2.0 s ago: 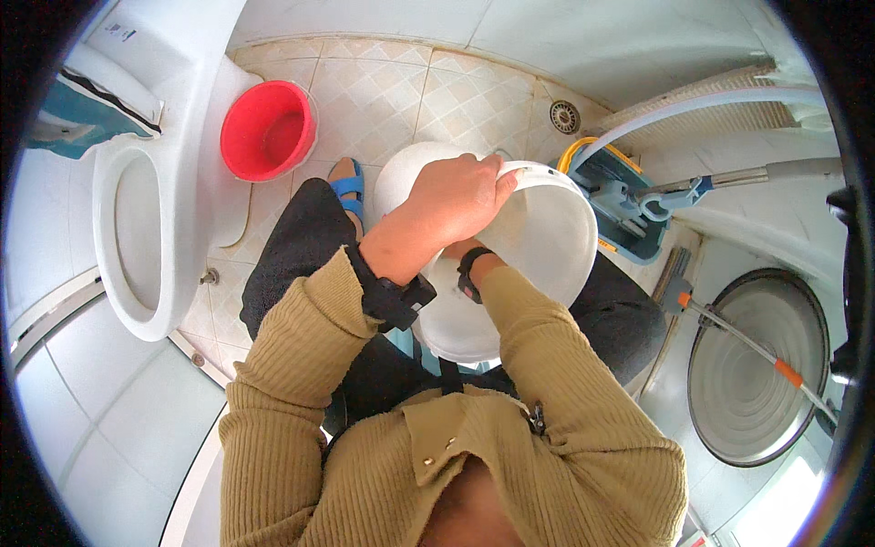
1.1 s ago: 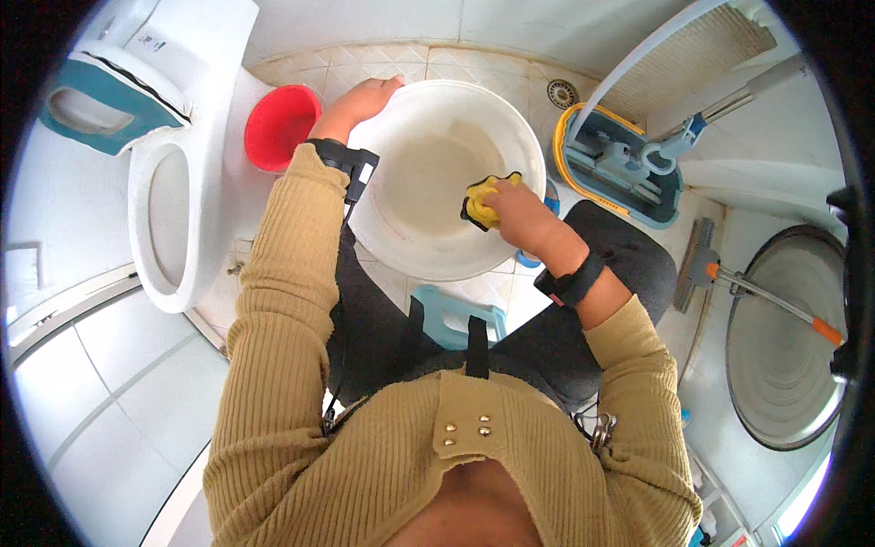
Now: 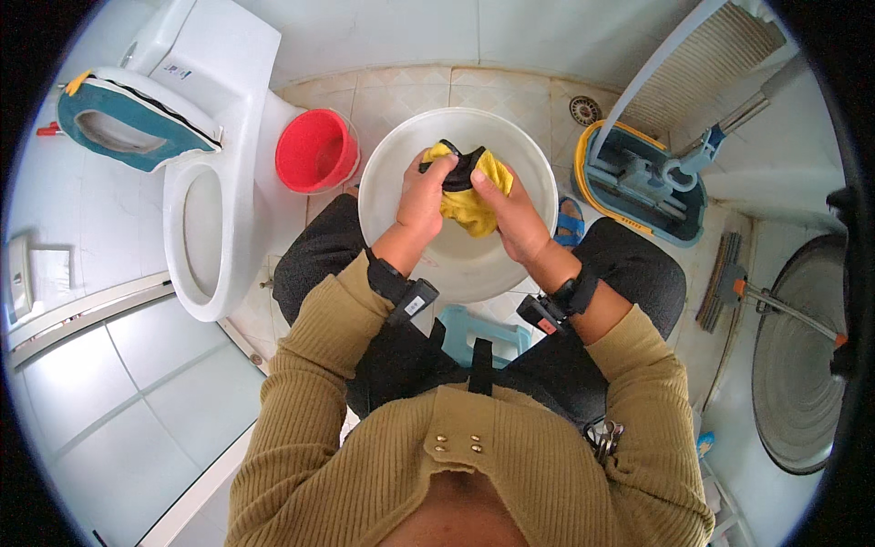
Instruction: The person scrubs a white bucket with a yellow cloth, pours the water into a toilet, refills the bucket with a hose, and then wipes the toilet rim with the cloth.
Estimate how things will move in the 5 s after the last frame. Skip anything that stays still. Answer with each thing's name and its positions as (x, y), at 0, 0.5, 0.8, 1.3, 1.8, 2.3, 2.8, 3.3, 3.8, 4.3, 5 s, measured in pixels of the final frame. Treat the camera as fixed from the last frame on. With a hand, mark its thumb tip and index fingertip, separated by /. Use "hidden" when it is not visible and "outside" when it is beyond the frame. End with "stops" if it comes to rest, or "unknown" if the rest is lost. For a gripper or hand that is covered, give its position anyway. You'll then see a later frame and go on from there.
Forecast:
white plastic bucket: (458, 204) (458, 204) (458, 204) (458, 204) (458, 204) (458, 204) (458, 204) (458, 204) (458, 204) (458, 204) (446, 219)
yellow and black cloth: (468, 187) (471, 205) (461, 195) (474, 196) (473, 225) (472, 251) (482, 227) (493, 258) (482, 232) (364, 138) (266, 107)
left hand: (452, 155)/(456, 152) (478, 174)/(472, 179) (463, 169)/(462, 157) (466, 159)/(459, 174) (486, 180)/(471, 190) (493, 204)/(474, 209) (491, 186)/(474, 193) (514, 218)/(493, 221) (487, 180)/(473, 190) (323, 150)/(324, 158) (310, 197)/(313, 202)
right hand: (480, 172)/(474, 167) (484, 166)/(462, 180) (477, 166)/(449, 179) (474, 162)/(469, 174) (475, 182)/(455, 191) (464, 203)/(445, 216) (491, 180)/(468, 189) (485, 211)/(475, 217) (490, 180)/(473, 190) (378, 108)/(366, 116) (265, 109)/(257, 102)

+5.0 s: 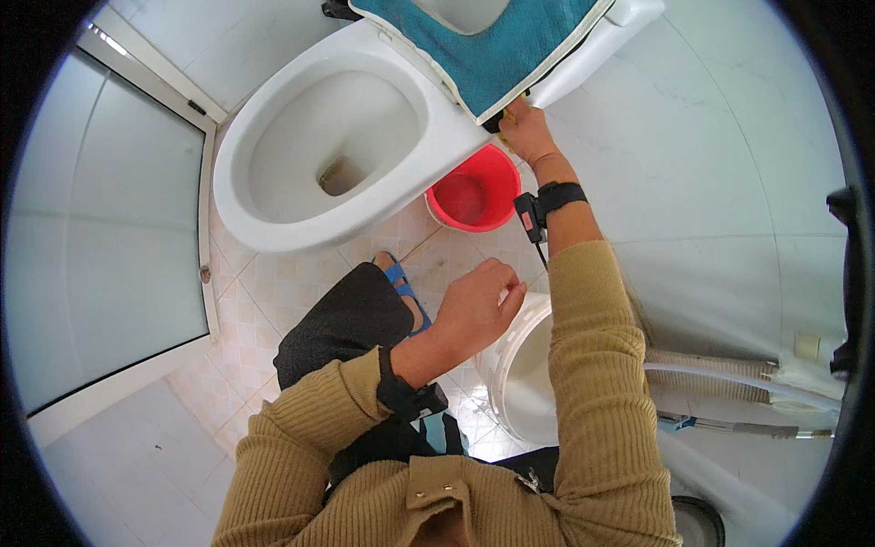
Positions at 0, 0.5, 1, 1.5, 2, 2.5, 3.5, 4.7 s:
white plastic bucket: (541, 366) (557, 362) (540, 365) (567, 342) (538, 353) (519, 343) (546, 372) (553, 351)
yellow and black cloth: (503, 118) (430, 160) (447, 130) (228, 217) (401, 53) (299, 69) (565, 306) hidden
left hand: (520, 291)/(510, 289) (516, 319)/(505, 314) (482, 375)/(478, 365) (490, 387)/(493, 383) (514, 391)/(510, 385) (539, 397)/(544, 391) (512, 385)/(507, 380) (529, 356)/(521, 350)
right hand: (503, 120)/(500, 101) (451, 178)/(428, 156) (458, 142)/(457, 111) (239, 252)/(234, 220) (405, 63)/(413, 44) (304, 72)/(300, 53) (589, 317)/(573, 296) (512, 332)/(515, 329)

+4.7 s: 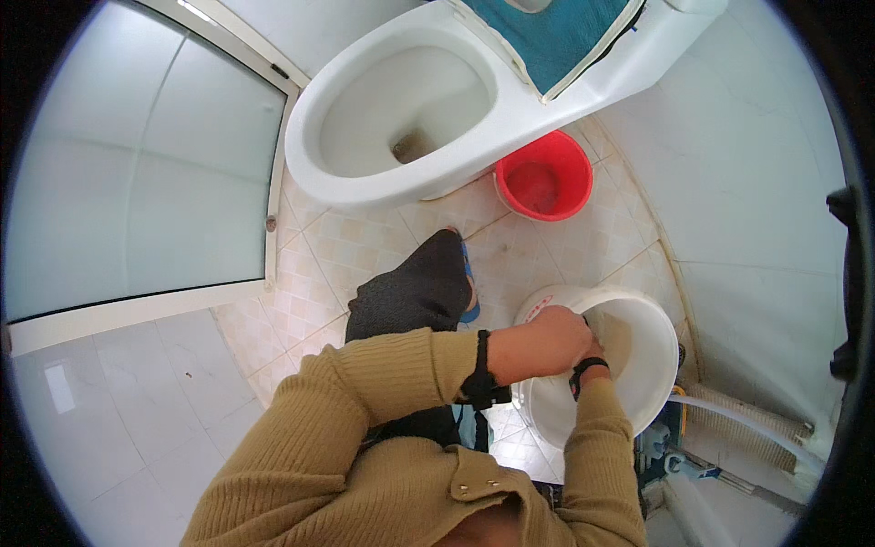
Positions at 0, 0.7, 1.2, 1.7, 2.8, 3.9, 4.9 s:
yellow and black cloth: hidden (644, 365) (653, 375) (630, 402) (609, 367) (599, 393) (576, 394)
left hand: (571, 357)/(564, 349) (595, 379)/(635, 321) (622, 371)/(636, 349) (619, 414)/(643, 395) (635, 334)/(622, 344) (622, 366)/(623, 381) (608, 374)/(599, 366)
right hand: (565, 336)/(569, 333) (679, 391)/(669, 376) (700, 396)/(687, 377) (622, 379)/(616, 352) (642, 365)/(642, 354) (625, 388)/(625, 392) (581, 391)/(577, 368)

